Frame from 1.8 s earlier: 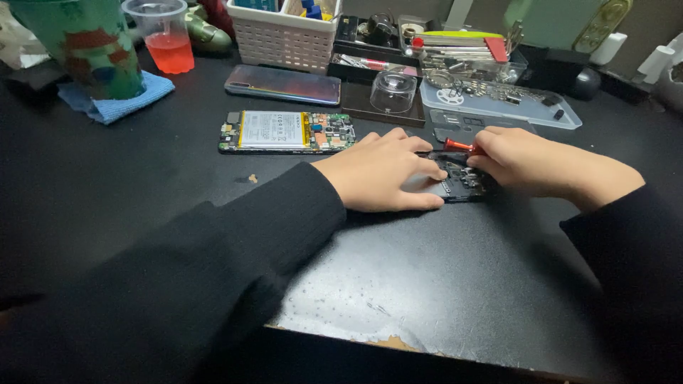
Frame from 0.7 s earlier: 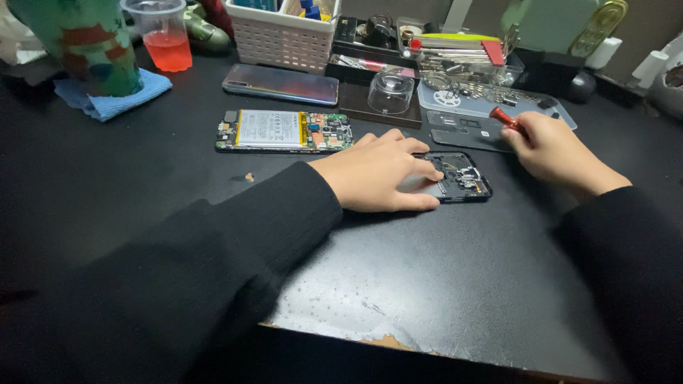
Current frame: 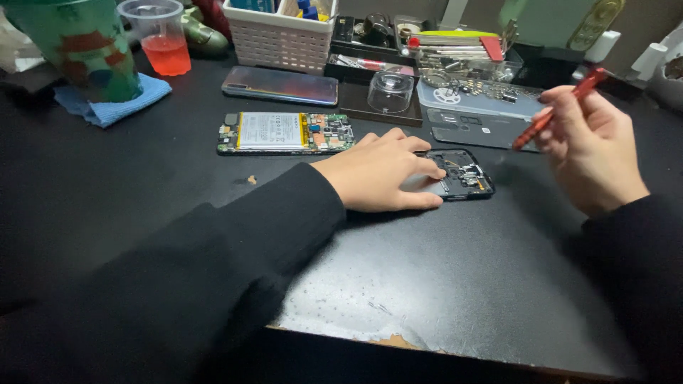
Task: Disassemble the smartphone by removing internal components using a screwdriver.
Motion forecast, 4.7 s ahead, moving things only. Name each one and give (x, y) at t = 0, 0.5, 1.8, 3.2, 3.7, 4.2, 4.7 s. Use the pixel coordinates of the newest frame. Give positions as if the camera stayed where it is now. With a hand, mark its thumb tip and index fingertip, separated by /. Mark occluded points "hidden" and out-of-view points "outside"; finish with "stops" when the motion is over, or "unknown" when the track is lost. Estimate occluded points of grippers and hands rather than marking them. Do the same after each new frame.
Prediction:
red precision screwdriver: (555, 112) (531, 118) (528, 117) (515, 115) (524, 116) stops
right hand: (560, 93)/(544, 99) (530, 103)/(566, 83) (515, 122)/(554, 84) (505, 120)/(537, 66) (500, 115)/(552, 73) (493, 122)/(553, 73) (498, 123)/(555, 78)

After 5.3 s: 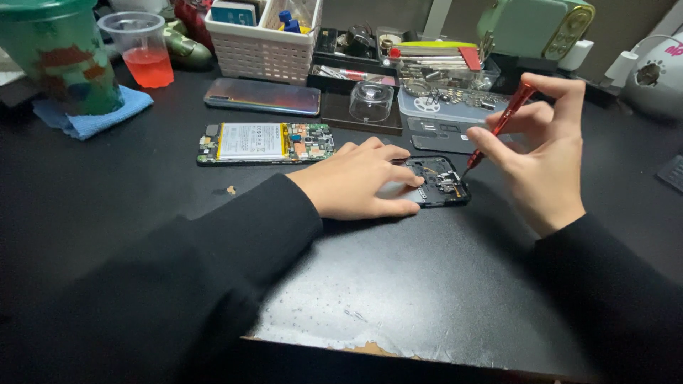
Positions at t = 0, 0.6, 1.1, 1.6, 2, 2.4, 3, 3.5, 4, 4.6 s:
red precision screwdriver: (501, 125) (498, 127) (497, 126) (497, 126) (497, 126) (536, 117) (476, 163) (459, 163) (452, 164) (480, 140)
right hand: (468, 131)/(523, 83) (478, 133)/(523, 83) (480, 136)/(518, 81) (481, 135)/(520, 83) (478, 136)/(519, 83) (510, 120)/(530, 82) (460, 188)/(463, 179) (457, 179)/(469, 179) (458, 177)/(474, 176) (482, 162)/(484, 170)

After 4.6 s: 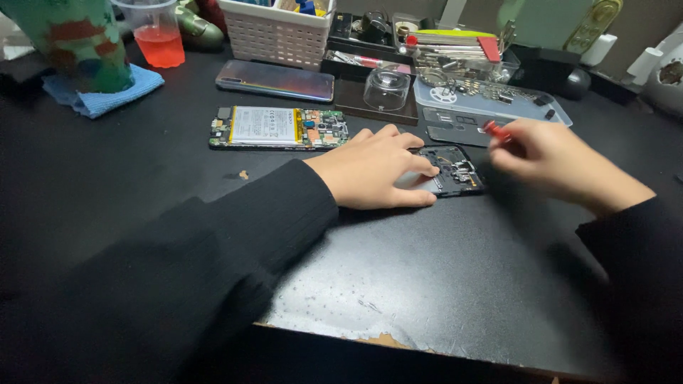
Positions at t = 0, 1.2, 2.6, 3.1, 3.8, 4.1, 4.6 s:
red precision screwdriver: (498, 132) (561, 85) (534, 112) (555, 114) (497, 138) (485, 133) (481, 133)
right hand: (499, 155)/(500, 163) (575, 60)/(543, 62) (541, 86)/(579, 77) (565, 89)/(593, 72) (464, 165)/(473, 172) (450, 166)/(477, 162) (457, 168)/(481, 161)

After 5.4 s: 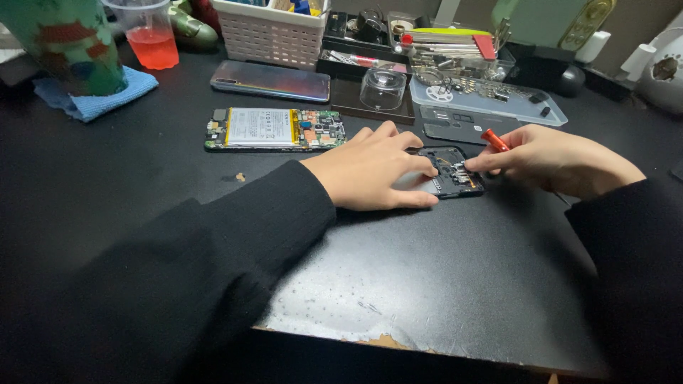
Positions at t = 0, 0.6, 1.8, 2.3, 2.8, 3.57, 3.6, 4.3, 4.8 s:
red precision screwdriver: (497, 142) (521, 91) (507, 109) (517, 117) (516, 119) (514, 117) (515, 117) stops
right hand: (462, 167)/(481, 175) (526, 69)/(542, 31) (510, 84)/(527, 67) (501, 101)/(551, 78) (487, 131)/(549, 78) (492, 121)/(547, 77) (495, 120)/(548, 77) (505, 111)/(551, 80) (500, 116)/(557, 81)

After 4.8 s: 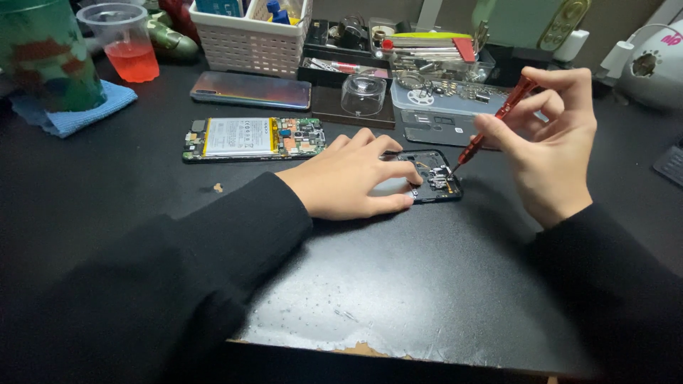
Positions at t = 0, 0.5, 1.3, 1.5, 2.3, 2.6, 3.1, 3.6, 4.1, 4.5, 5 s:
red precision screwdriver: (494, 121) (488, 119) (485, 118) (486, 117) (488, 121) (484, 116) (485, 116) (485, 116) (489, 118) (539, 102) (479, 155)
right hand: (476, 117)/(528, 81) (464, 126)/(515, 75) (476, 114)/(514, 73) (486, 114)/(508, 74) (469, 115)/(518, 75) (476, 115)/(502, 67) (478, 118)/(506, 70) (473, 118)/(505, 66) (474, 117)/(509, 73) (524, 89)/(546, 66) (450, 184)/(449, 178)

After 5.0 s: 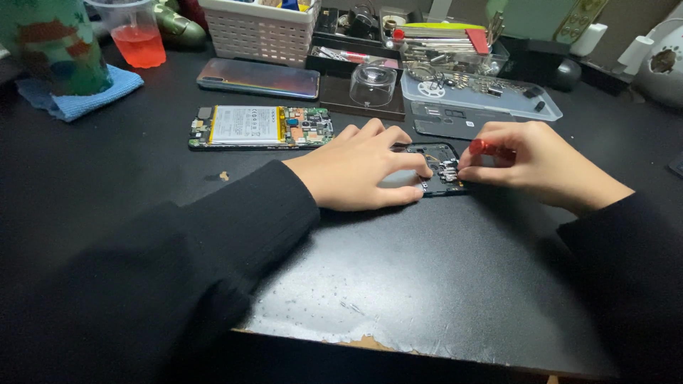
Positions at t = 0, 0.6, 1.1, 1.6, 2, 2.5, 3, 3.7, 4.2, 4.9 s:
red precision screwdriver: (491, 149) (466, 154) (459, 157) (459, 152) (524, 111) (501, 120) (517, 106) (473, 161) (463, 177) (452, 158)
right hand: (460, 178)/(459, 173) (457, 173)/(460, 167) (454, 168)/(471, 165) (459, 168)/(473, 166) (517, 124)/(528, 136) (492, 134)/(500, 141) (496, 118)/(505, 127) (452, 185)/(443, 179) (464, 190)/(451, 177) (466, 185)/(479, 179)

